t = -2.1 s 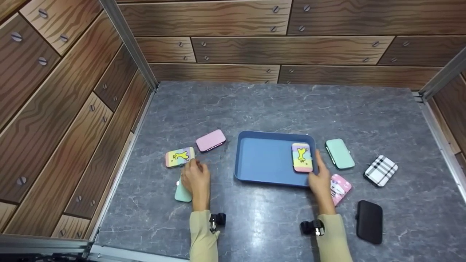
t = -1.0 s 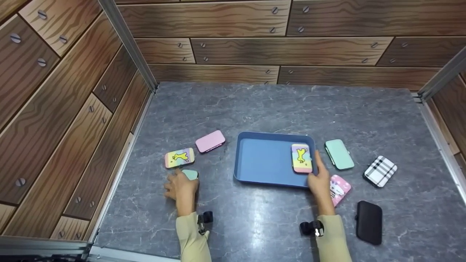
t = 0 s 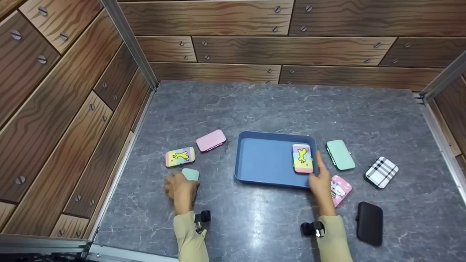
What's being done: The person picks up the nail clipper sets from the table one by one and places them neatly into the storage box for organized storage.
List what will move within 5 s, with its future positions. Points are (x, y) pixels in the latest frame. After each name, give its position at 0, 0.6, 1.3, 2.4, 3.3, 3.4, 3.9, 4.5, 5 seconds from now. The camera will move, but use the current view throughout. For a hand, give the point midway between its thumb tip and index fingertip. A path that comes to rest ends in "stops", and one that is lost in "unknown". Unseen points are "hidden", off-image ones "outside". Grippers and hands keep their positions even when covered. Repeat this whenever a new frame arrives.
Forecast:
mint green nail clipper case: (189, 183) (191, 184) (193, 181) (205, 173) (213, 170) (214, 170) (220, 168) (223, 167) (226, 166)
left hand: (194, 181) (187, 180) (189, 178) (208, 171) (216, 167) (217, 167) (224, 165) (227, 164) (230, 163)

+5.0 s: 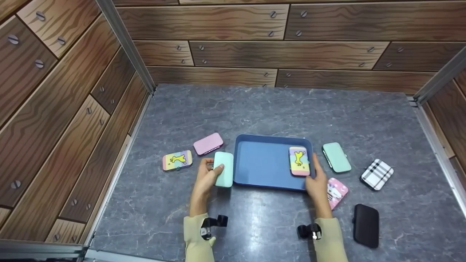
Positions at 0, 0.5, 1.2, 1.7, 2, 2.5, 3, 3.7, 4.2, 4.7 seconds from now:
mint green nail clipper case: (224, 169) (225, 169) (228, 168) (226, 168) (228, 168) (230, 168) (234, 168) (244, 168) (251, 169) (255, 167)
left hand: (227, 167) (228, 166) (231, 166) (230, 166) (231, 166) (233, 165) (237, 165) (247, 166) (254, 166) (257, 164)

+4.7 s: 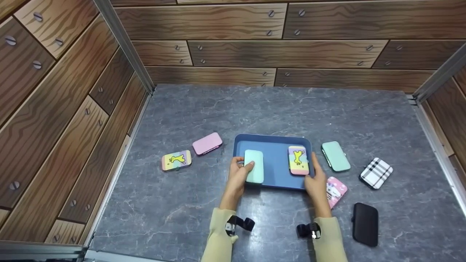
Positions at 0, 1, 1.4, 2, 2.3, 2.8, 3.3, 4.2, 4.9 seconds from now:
mint green nail clipper case: (254, 167) (261, 163) (264, 161) (267, 160) (268, 160) (271, 158) (272, 156) (275, 158) (277, 158)
left hand: (256, 164) (263, 160) (266, 158) (270, 158) (271, 157) (273, 155) (275, 153) (278, 154) (279, 154)

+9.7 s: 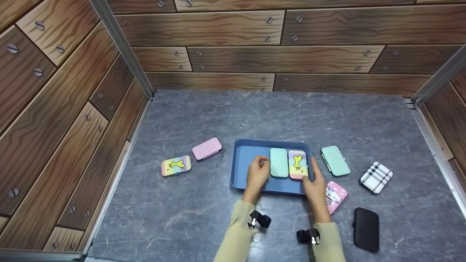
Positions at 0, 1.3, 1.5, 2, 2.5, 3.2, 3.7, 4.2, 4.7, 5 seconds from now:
left hand: (275, 163) (263, 161) (260, 160) (251, 159) (244, 158) (235, 156) (230, 157) (224, 155) (219, 154) (217, 154)

